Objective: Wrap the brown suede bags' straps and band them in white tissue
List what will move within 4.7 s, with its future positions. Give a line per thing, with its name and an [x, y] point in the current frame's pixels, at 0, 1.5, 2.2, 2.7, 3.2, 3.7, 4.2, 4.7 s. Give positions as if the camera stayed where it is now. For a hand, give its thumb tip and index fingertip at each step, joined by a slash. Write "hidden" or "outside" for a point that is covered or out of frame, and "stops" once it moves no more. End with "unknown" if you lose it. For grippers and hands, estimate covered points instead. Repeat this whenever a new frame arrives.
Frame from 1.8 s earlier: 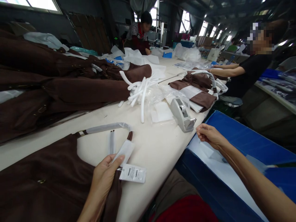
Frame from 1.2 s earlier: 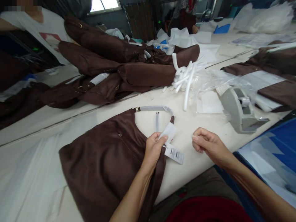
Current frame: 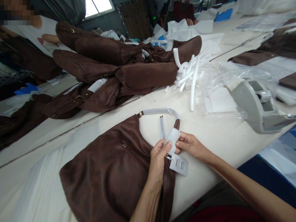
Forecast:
brown suede shoulder bag: [116, 173] [135, 199] [135, 186] [149, 180] [152, 179] [147, 191] [150, 203] [148, 199]
white tissue wrap: [173, 139] [191, 145] [191, 145] [198, 143] [205, 146] [209, 150] [207, 152] [207, 152]
white tissue wrap: [221, 100] [221, 100] [221, 100] [221, 100] [221, 100] [236, 118] [163, 140] [146, 128]
left hand: [172, 142]/[173, 145] [153, 132]/[147, 128] [142, 128]/[138, 124] [158, 133]/[151, 138] [155, 133]/[152, 136] [151, 137]/[148, 140] [143, 137]/[143, 139] [147, 138]/[141, 135]
right hand: [175, 144]/[176, 145] [204, 134]/[203, 129] [171, 109]/[169, 110] [182, 105]/[176, 104] [216, 101]/[221, 107] [238, 110]/[234, 114] [166, 134]/[170, 136] [158, 126]/[151, 126]

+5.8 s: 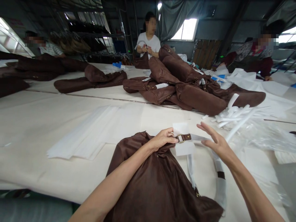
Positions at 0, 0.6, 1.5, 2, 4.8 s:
brown suede shoulder bag: [153, 185] [149, 188] [153, 179] [151, 175] hidden
left hand: [179, 142]/[181, 135] [177, 140]/[181, 137] [178, 137]/[178, 143] [180, 141]/[180, 141] unknown
right hand: [198, 138]/[196, 124] [195, 145]/[191, 127] [184, 136]/[186, 140] [187, 140]/[182, 126] outside

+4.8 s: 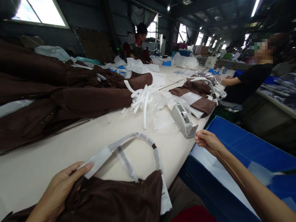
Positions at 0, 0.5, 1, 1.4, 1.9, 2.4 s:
white tissue wrap: hidden [155, 173] [140, 173] [141, 172] [135, 169] [134, 164]
white tissue wrap: hidden [100, 165] [92, 168] [89, 168] [84, 168] [92, 166]
piece of clear tape: [195, 134] [136, 158] [93, 173] [92, 175] [87, 175] hidden
right hand: [194, 133]/[199, 135] [138, 158]/[144, 162] [89, 174]/[103, 179] [88, 177]/[98, 179] [82, 174]/[89, 176] [88, 172]/[94, 174]

